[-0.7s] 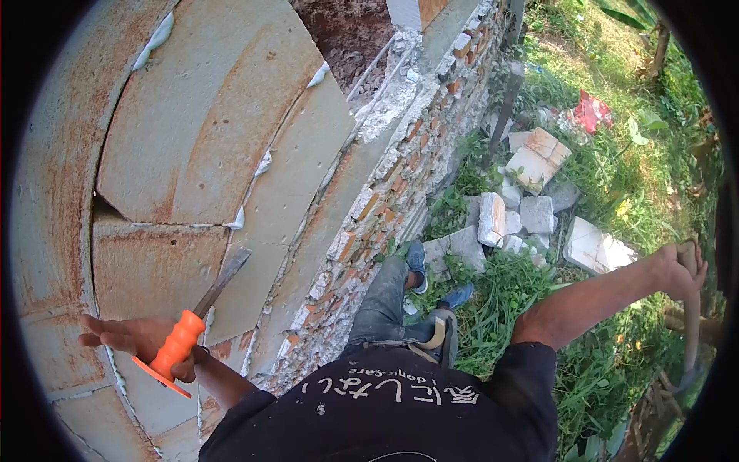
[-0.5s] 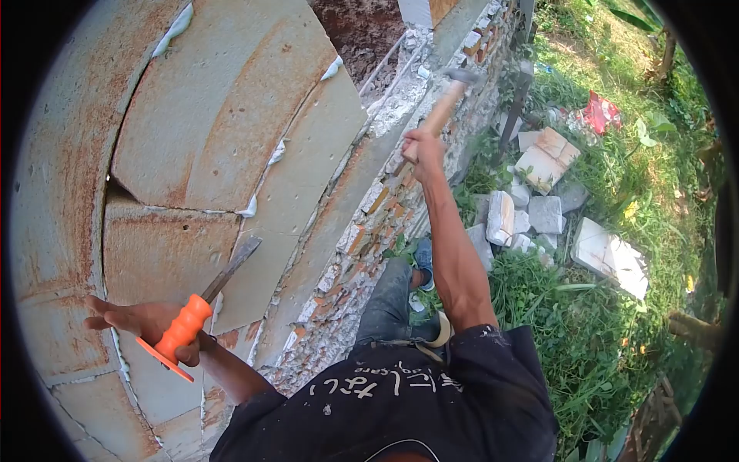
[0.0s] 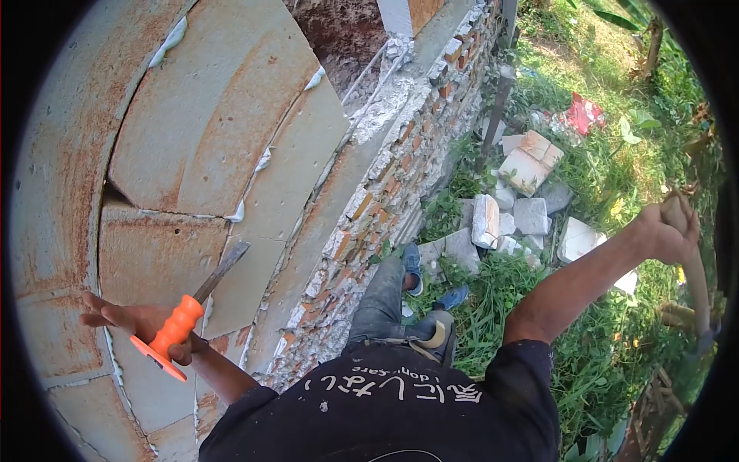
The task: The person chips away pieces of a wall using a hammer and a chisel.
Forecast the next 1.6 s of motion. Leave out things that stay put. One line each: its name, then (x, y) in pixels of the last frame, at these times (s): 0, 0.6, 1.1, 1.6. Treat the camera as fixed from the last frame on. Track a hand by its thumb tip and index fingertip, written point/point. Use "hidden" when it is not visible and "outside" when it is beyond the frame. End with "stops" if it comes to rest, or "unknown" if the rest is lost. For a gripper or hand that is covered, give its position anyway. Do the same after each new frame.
wooden-handled hammer: (696, 283) (600, 130) (416, 117) (660, 267)
right hand: (688, 212)/(686, 210) (560, 135)/(566, 137) (425, 128)/(427, 131) (646, 186)/(645, 185)

